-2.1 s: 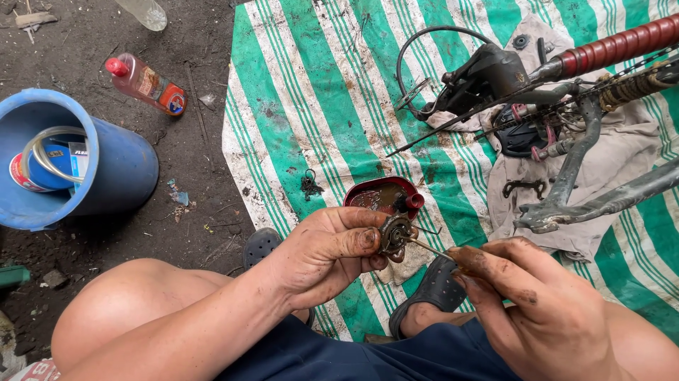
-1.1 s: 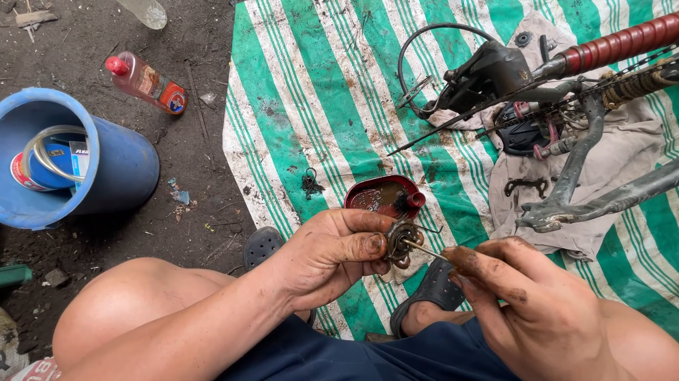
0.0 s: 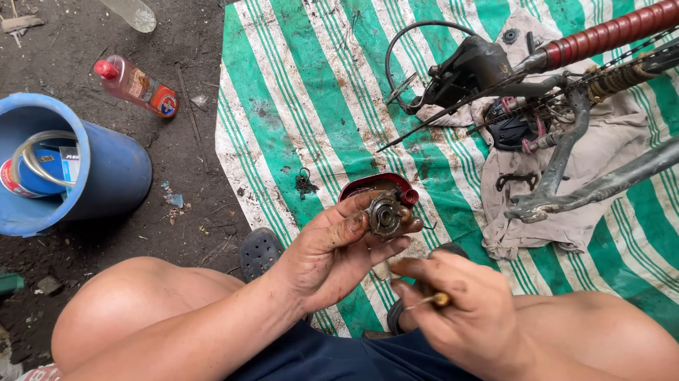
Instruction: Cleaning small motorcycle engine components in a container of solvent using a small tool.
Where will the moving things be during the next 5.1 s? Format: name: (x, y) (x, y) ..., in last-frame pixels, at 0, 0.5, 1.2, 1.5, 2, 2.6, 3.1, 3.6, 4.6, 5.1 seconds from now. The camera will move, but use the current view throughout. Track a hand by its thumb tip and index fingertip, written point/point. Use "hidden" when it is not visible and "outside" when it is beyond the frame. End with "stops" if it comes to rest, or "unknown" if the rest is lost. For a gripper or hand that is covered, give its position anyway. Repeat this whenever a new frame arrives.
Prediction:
small greasy toothed pulley wheel: (385, 217) (422, 239) (392, 236) (381, 225) (356, 223) (437, 237) (353, 256) (289, 230) (277, 218) (274, 218)
hook pick with amber handle: (430, 300) (428, 304) (603, 226) (561, 223) (567, 198) outside (439, 268) (365, 222) (327, 207) (325, 206)
left hand: (360, 225)/(393, 194) (403, 248)/(424, 212) (387, 227)/(395, 217) (378, 212)/(382, 204) (350, 213)/(356, 202) (425, 244)/(435, 209) (329, 267)/(365, 207) (257, 228)/(295, 188) (256, 214)/(277, 186) (253, 213)/(272, 185)
right hand: (396, 283)/(393, 270) (400, 288)/(400, 272) (596, 221)/(593, 225) (546, 220)/(547, 227) (557, 197)/(553, 204) outside (454, 291)/(438, 260) (389, 243)/(368, 215) (344, 223)/(326, 203) (342, 222)/(324, 202)

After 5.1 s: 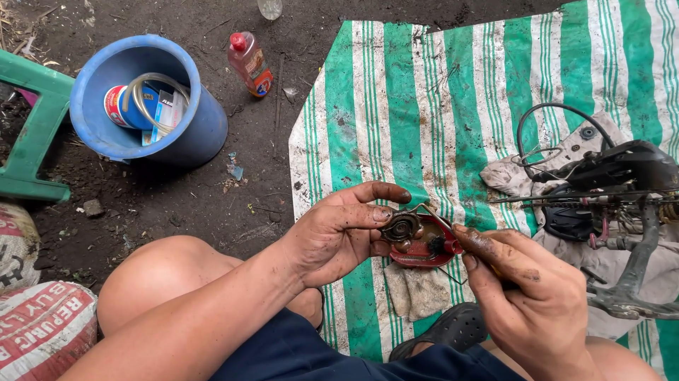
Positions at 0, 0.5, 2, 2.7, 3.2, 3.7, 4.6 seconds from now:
small greasy toothed pulley wheel: (400, 228) (389, 218) (270, 137) (244, 131) (219, 127) (222, 121) (221, 132)
hook pick with amber handle: (457, 234) (456, 234) (341, 159) (318, 160) (306, 163) (297, 172) (292, 185)
left hand: (387, 217)/(405, 198) (376, 210)/(395, 185) (242, 150)/(267, 106) (222, 147)/(237, 100) (199, 149)/(198, 95) (212, 148)/(201, 94) (202, 151)/(210, 100)
right hand: (469, 253)/(460, 231) (472, 254)/(461, 233) (357, 183)/(346, 153) (333, 181)/(321, 154) (318, 185)/(309, 158) (307, 196)/(303, 169) (303, 205)/(293, 181)

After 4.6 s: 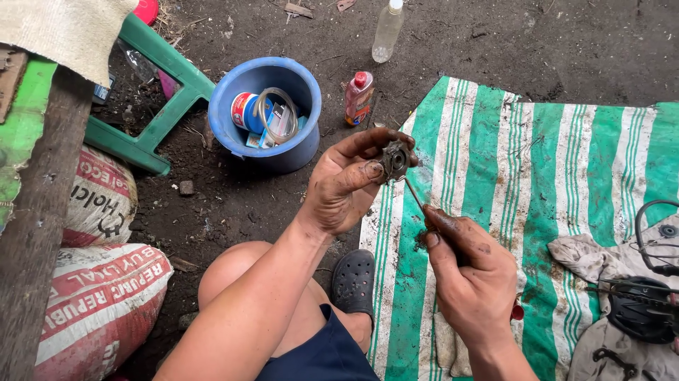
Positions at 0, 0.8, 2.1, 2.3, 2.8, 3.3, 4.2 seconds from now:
small greasy toothed pulley wheel: (396, 160) (404, 173) (408, 181) (408, 181) (393, 168) (378, 152) (410, 163)
hook pick with amber handle: (425, 214) (430, 208) (435, 206) (432, 210) (436, 225) (420, 225) (447, 208)
left hand: (378, 172)/(392, 133) (388, 180)/(407, 145) (392, 182)/(410, 155) (393, 182)/(410, 154) (377, 174)/(393, 142) (363, 157)/(373, 128) (397, 179)/(404, 152)
right hand: (432, 234)/(427, 211) (437, 225)/(433, 202) (444, 227)/(436, 203) (440, 231)/(436, 207) (445, 240)/(438, 217) (425, 235)/(421, 220) (450, 224)/(451, 202)

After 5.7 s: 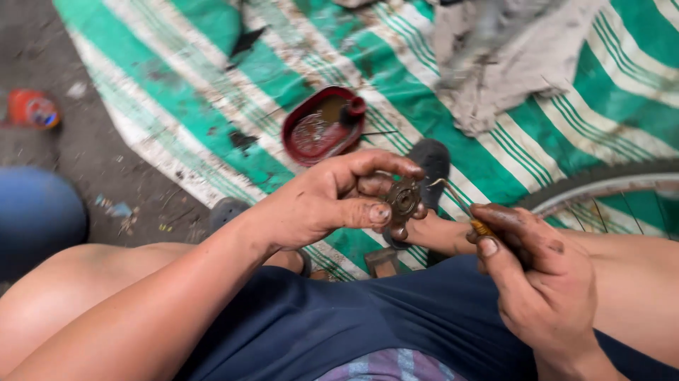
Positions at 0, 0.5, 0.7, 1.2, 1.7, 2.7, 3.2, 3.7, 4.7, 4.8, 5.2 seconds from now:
small greasy toothed pulley wheel: (403, 199) (451, 213) (459, 215) (450, 209) (396, 154) (212, 115) (221, 127) (193, 130) (165, 99) (204, 154) (204, 154)
hook pick with amber handle: (475, 221) (588, 237) (598, 240) (575, 231) (448, 198) (96, 174) (100, 181) (89, 193) (60, 209) (61, 210) (160, 141)
left hand: (388, 210)/(419, 174) (552, 197)/(567, 187) (568, 199)/(583, 190) (536, 204)/(559, 181) (316, 207)/(364, 147) outside/(2, 193) outside/(27, 187) outside outside outside outside
right hand: (486, 235)/(476, 210) (597, 254)/(591, 227) (606, 257)/(605, 232) (586, 248)/(581, 222) (467, 215)/(446, 178) (107, 181)/(87, 155) (113, 186)/(92, 173) (103, 198)/(85, 187) (82, 212)/(51, 203) (82, 212)/(49, 206) (175, 149)/(150, 132)

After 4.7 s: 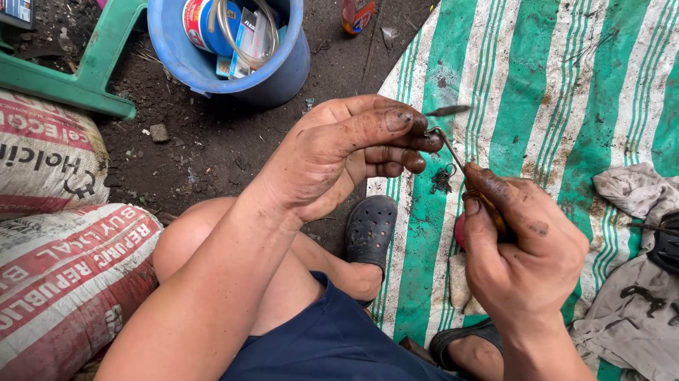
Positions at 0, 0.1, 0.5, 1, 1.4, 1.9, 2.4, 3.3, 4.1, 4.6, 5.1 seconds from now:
small greasy toothed pulley wheel: (446, 110) (410, 159) (410, 159) (410, 159) (410, 160) (443, 140) (604, 224) (674, 294) (642, 298) (630, 291) (623, 292)
hook pick with amber handle: (469, 180) (469, 182) (509, 182) (506, 191) (500, 195) (521, 200) (589, 250) (628, 352) (607, 343) (586, 349) (602, 342)
left hand: (401, 121)/(420, 126) (407, 121)/(416, 123) (421, 126)/(418, 120) (400, 146)/(399, 142) (402, 174)/(400, 153) (431, 160)/(435, 139) (518, 219)/(555, 184) (582, 297)/(630, 263) (580, 313)/(617, 273) (562, 297)/(610, 272) (556, 299)/(599, 272)
right hand: (480, 198)/(476, 174) (477, 197)/(477, 176) (511, 197)/(513, 171) (504, 202)/(507, 174) (499, 207)/(499, 181) (517, 211)/(521, 184) (587, 275)/(594, 237) outside/(634, 349) (616, 371)/(622, 338) (602, 371)/(610, 347) (621, 369)/(619, 342)

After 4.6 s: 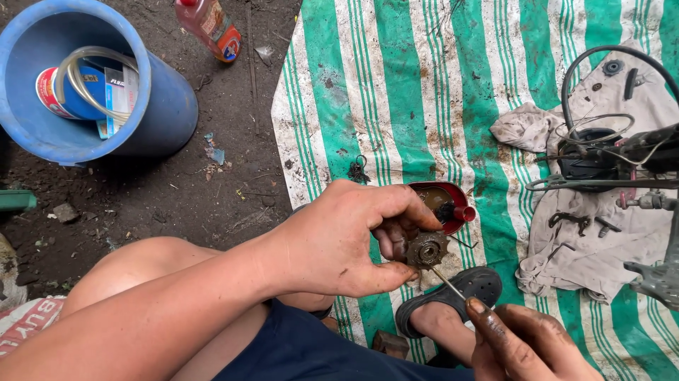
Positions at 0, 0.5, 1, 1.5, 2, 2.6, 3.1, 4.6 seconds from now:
small greasy toothed pulley wheel: (426, 251) (423, 253) (418, 242) (418, 238) (421, 236) (421, 239) (419, 231) (420, 247)
hook pick with amber handle: (469, 304) (480, 292) (469, 291) (483, 294) (483, 290) (480, 279) (469, 290) (482, 278)
left hand: (404, 269)/(436, 233) (401, 272)/(429, 235) (397, 264)/(426, 224) (399, 255)/(424, 215) (409, 259)/(426, 209) (412, 259)/(425, 217) (407, 254)/(420, 210) (391, 260)/(442, 231)
right hand: (491, 318)/(480, 296) (504, 311)/(488, 289) (491, 312)/(471, 283) (493, 313)/(487, 287) (488, 304)/(481, 278) (486, 293)/(480, 268) (471, 299)/(469, 280) (485, 287)/(481, 264)

